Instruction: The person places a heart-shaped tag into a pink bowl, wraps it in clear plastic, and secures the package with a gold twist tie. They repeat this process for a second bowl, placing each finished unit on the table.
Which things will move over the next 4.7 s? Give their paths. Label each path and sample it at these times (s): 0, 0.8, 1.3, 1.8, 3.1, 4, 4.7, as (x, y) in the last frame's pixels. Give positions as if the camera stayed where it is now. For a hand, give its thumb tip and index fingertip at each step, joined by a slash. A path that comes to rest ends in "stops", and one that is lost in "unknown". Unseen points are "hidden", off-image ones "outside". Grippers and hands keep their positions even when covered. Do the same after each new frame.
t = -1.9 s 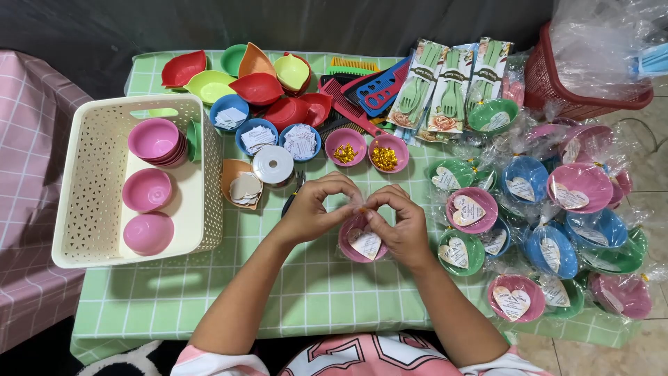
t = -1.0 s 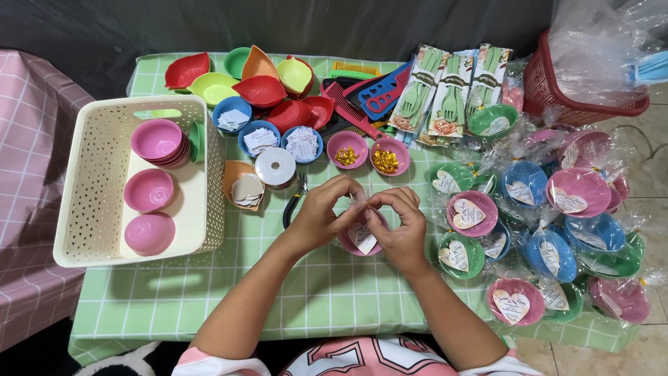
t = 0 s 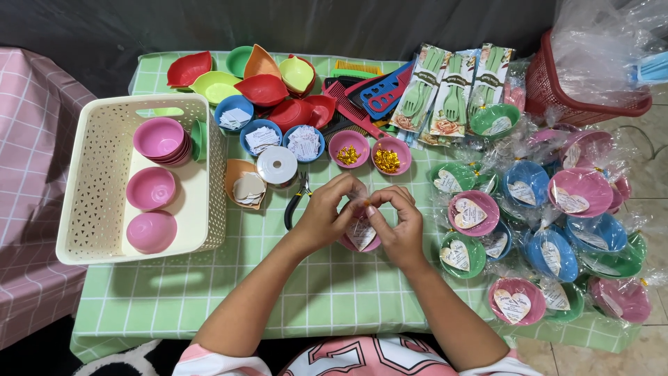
wrapped pink bowl with heart tag: (361, 231) (361, 232) (375, 217) outside (618, 189) stops
left hand: (364, 196)/(363, 198) (367, 198)/(363, 199) (353, 182)/(357, 160) (362, 194)/(364, 173) (364, 200)/(367, 182) (362, 203)/(365, 186) (356, 196)/(356, 181)
right hand: (368, 206)/(369, 204) (368, 204)/(370, 204) (388, 198)/(389, 195) outside (633, 123)/(616, 130) (602, 98)/(614, 100) outside

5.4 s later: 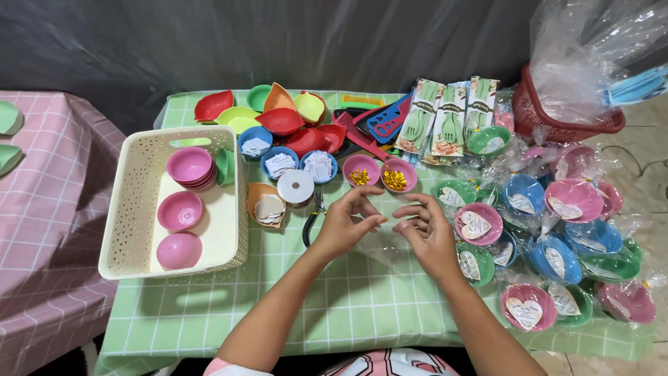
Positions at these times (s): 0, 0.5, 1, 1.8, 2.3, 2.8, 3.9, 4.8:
clear plastic bag: (388, 242) (391, 256) (384, 258) (408, 223) (395, 228) (392, 219) (364, 263) (383, 253)
left hand: (384, 219)/(382, 190) (373, 214)/(364, 218) (379, 214)/(373, 218) (375, 228)/(373, 210) (362, 233)/(364, 228) (366, 212)/(362, 195) (368, 227)/(359, 232) (164, 201)/(160, 196)
right hand: (402, 222)/(405, 196) (388, 216)/(384, 211) (409, 216)/(402, 227) (447, 187)/(437, 191) (440, 193)/(428, 198) (432, 191)/(421, 207) (384, 229)/(382, 231) (399, 212)/(395, 218)

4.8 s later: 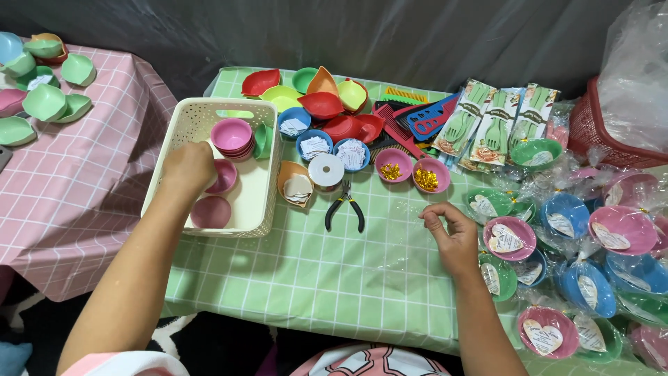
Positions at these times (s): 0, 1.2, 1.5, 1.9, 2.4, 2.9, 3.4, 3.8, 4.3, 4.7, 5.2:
small pink bowl: (219, 175) (402, 186) (398, 191) (399, 195) (408, 197) (411, 206) (418, 195) (454, 190) (474, 192) stops
clear plastic bag: (403, 249) (396, 258) (399, 255) (411, 256) (417, 256) (419, 252) (414, 241) (436, 233) (439, 236) stops
left hand: (204, 167)/(201, 161) (383, 195)/(393, 152) (389, 204)/(397, 159) (391, 199)/(400, 165) (397, 208)/(402, 174) (398, 204)/(403, 183) (379, 187)/(380, 168) (345, 180)/(350, 173) (396, 184)/(396, 168) stops
right hand: (425, 211)/(420, 217) (403, 222)/(401, 224) (405, 220)/(404, 218) (408, 215)/(412, 210) (416, 210)/(434, 178) (430, 205)/(429, 191) (440, 199)/(438, 182) (482, 199)/(478, 182) (503, 205)/(502, 186) stops

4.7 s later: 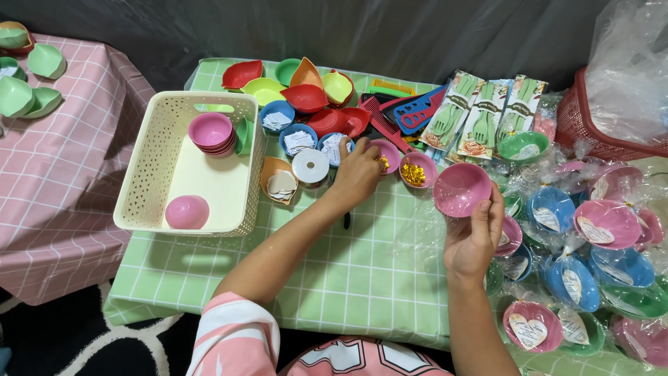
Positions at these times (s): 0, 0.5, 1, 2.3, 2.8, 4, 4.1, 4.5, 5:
small pink bowl: (462, 190) (458, 190) (449, 192) (388, 213) (392, 217) (397, 223) (397, 224) (396, 227) (396, 241)
clear plastic bag: (426, 235) (426, 236) (422, 234) (392, 258) stops
heart-shaped paper tag: (282, 186) (282, 186) (282, 186) (362, 196) (394, 211) (395, 217) (395, 219) (395, 220) (392, 235)
left hand: (382, 179)/(380, 166) (383, 173)/(383, 168) (363, 184)/(367, 162) (359, 192)/(370, 180) (389, 202)/(396, 204) (386, 211)/(388, 203) (389, 213)/(387, 204) (382, 212)/(373, 208) (381, 206)/(375, 207)
right hand: (490, 204)/(489, 182) (486, 204)/(485, 183) (477, 202)/(475, 181) (412, 212)/(405, 192) (410, 213)/(403, 193) (410, 205)/(401, 198) (410, 205)/(400, 200) (434, 209)/(412, 207) (421, 207)/(418, 210)

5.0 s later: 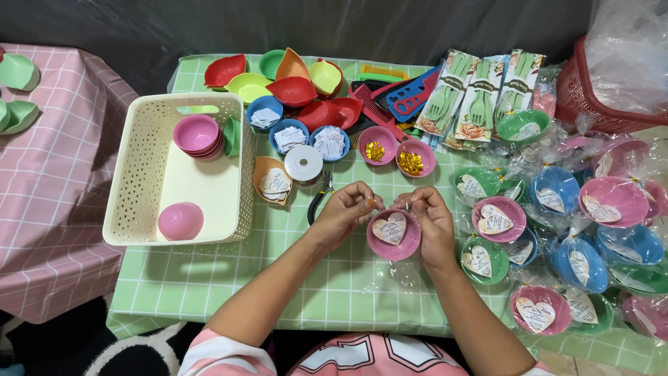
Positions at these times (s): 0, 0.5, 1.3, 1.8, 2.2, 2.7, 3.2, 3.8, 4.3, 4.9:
small pink bowl: (394, 235) (372, 232) (368, 248) (377, 213) (379, 203) (378, 199) (381, 191) (384, 186) (375, 189) (375, 190)
clear plastic bag: (394, 254) (363, 249) (362, 251) (386, 210) (391, 200) (393, 197) (393, 192) (396, 188) (391, 191) (391, 192)
heart-shaped paper tag: (389, 229) (372, 228) (363, 242) (380, 209) (383, 198) (378, 194) (381, 188) (380, 183) (377, 187) (377, 189)
left hand: (376, 200)/(370, 201) (371, 190)/(363, 192) (375, 198)/(368, 199) (392, 241)/(376, 179) (380, 228)/(372, 177) (376, 221)/(374, 175) (383, 218)/(366, 161) (381, 213)/(345, 147) (369, 190)/(358, 154) (360, 180)/(353, 161)
right hand: (417, 199)/(414, 202) (411, 209)/(400, 199) (382, 223)/(383, 209) (408, 194)/(413, 201) (416, 190)/(415, 195) (396, 201)/(403, 188) (410, 192)/(412, 191) (405, 194)/(410, 190) (399, 199)/(403, 191) (404, 197)/(403, 195)

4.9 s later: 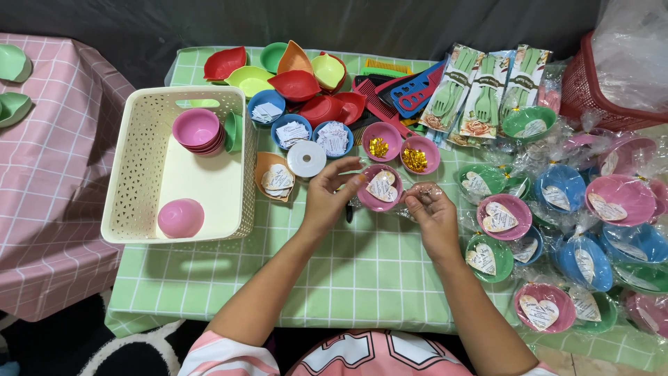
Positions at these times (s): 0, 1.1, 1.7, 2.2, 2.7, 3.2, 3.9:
small pink bowl: (380, 188) (374, 205) (370, 203) (368, 201) (369, 200) (368, 216) (372, 203)
clear plastic bag: (396, 190) (390, 201) (390, 196) (380, 196) (370, 199) (367, 214) (372, 201)
heart-shaped paper tag: (382, 187) (376, 204) (369, 202) (367, 201) (369, 201) (368, 218) hidden
left hand: (365, 178)/(357, 157) (385, 219)/(375, 186) (381, 219)/(371, 183) (386, 217)/(369, 175) (391, 210)/(362, 168) (352, 172)/(348, 172) (386, 198)/(377, 181)
right hand: (408, 195)/(408, 193) (405, 198)/(410, 192) (447, 185)/(432, 173) (408, 171)/(420, 144) (377, 181)/(376, 162) (372, 195)/(369, 173) (389, 187)/(377, 169)

